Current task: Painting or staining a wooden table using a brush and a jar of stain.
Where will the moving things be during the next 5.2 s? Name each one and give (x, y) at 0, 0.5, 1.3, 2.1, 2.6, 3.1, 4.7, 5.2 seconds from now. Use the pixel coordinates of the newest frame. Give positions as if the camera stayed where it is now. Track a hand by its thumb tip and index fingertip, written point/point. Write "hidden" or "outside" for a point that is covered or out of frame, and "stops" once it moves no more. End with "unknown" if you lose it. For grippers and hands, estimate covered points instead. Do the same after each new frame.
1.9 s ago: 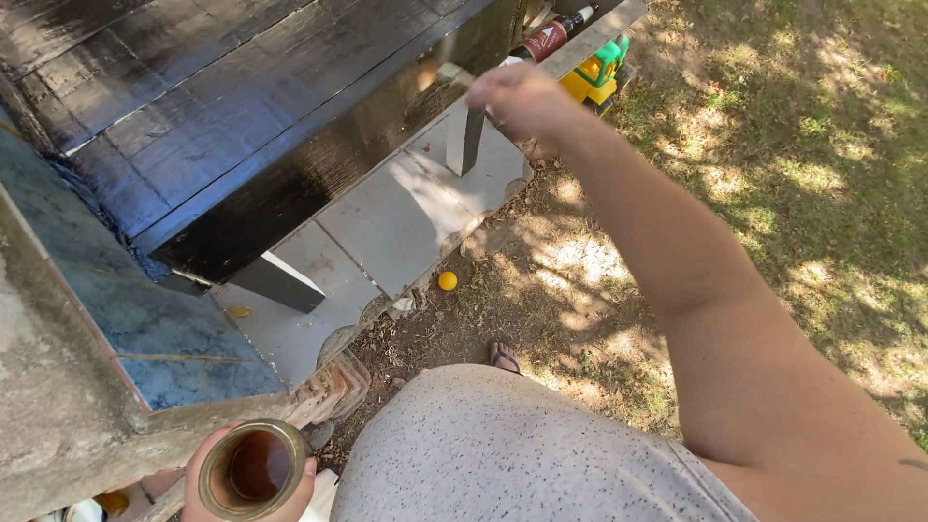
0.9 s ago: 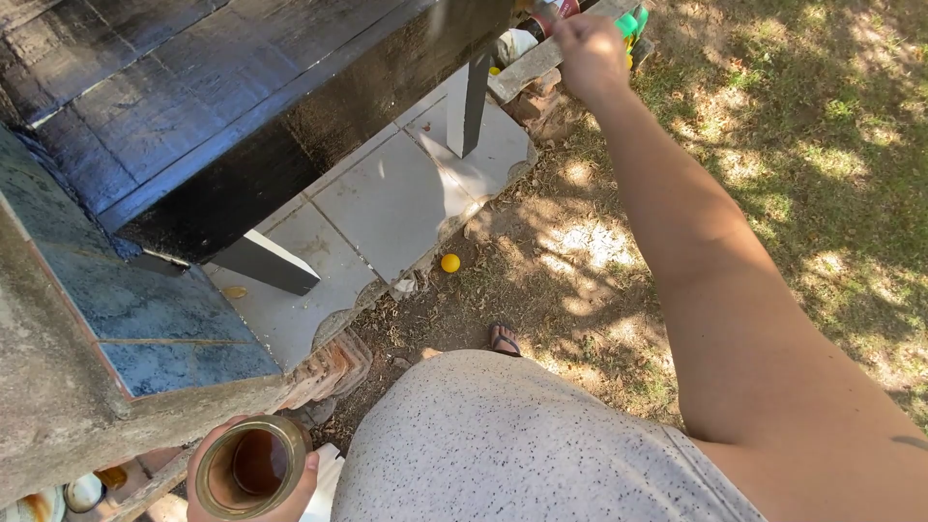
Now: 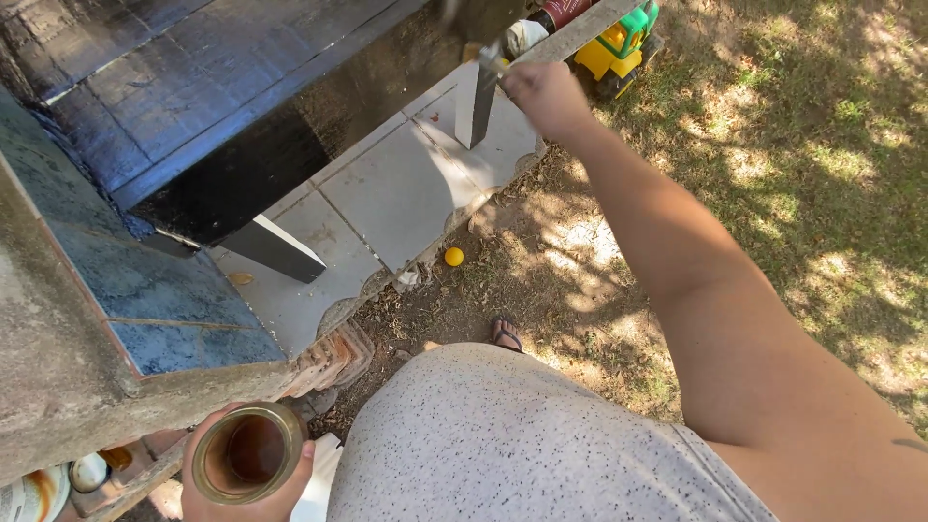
wooden-handled paintbrush: (497, 64) (575, 8) (366, 164) (480, 61) (248, 242) (233, 226) hidden (251, 283)
glass jar of brown stain: (246, 454) (246, 455) (235, 485) (234, 471) (223, 477) (224, 474) outside outside
left hand: (312, 450)/(237, 411) (313, 446)/(232, 413) (297, 472)/(212, 443) (291, 468)/(209, 427) (276, 479)/(198, 436) (269, 487)/(207, 433) outside outside
right hand: (511, 83)/(502, 94) (581, 36)/(575, 56) (390, 199)/(380, 207) (505, 100)/(493, 85) (303, 273)/(265, 261) (265, 264)/(276, 259) unknown

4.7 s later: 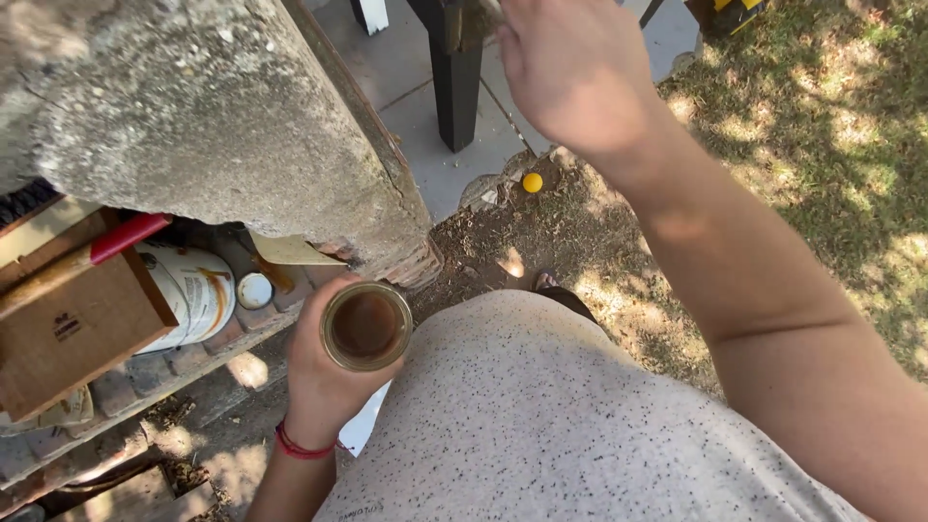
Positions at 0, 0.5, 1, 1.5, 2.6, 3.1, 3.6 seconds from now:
wooden-handled paintbrush: hidden (491, 93) (491, 95) (487, 93) (514, 45) (499, 94) hidden
glass jar of brown stain: (365, 326) (333, 329) (327, 323) (326, 318) (313, 328) (305, 334) (320, 329)
left hand: (405, 347)/(354, 279) (384, 346)/(323, 281) (375, 341)/(316, 276) (373, 336)/(317, 271) (364, 343)/(310, 286) (358, 350)/(301, 293) (370, 347)/(315, 285)

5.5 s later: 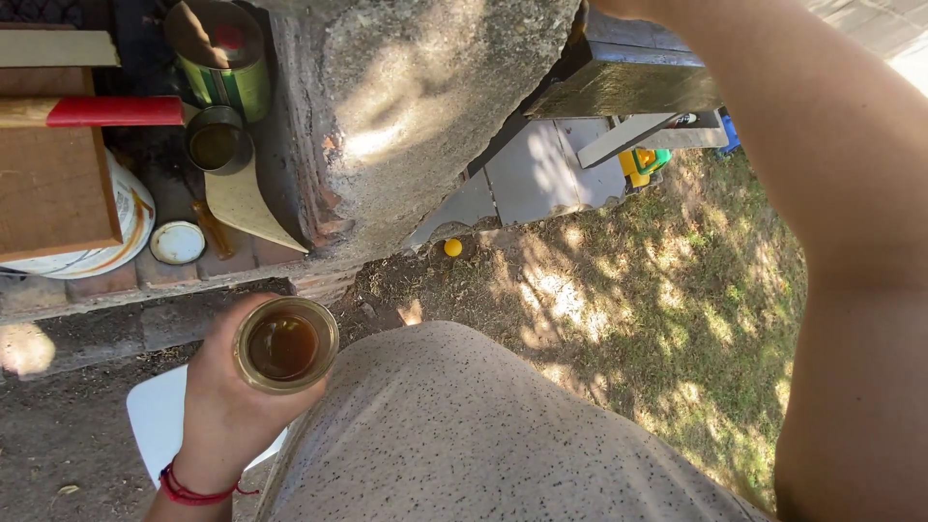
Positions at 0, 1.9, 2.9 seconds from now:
wooden-handled paintbrush: hidden (548, 45) (616, 259)
glass jar of brown stain: (286, 344) (279, 382) (466, 328)
left hand: (325, 377)/(277, 304) (325, 406)/(260, 340) (490, 368)/(474, 280)

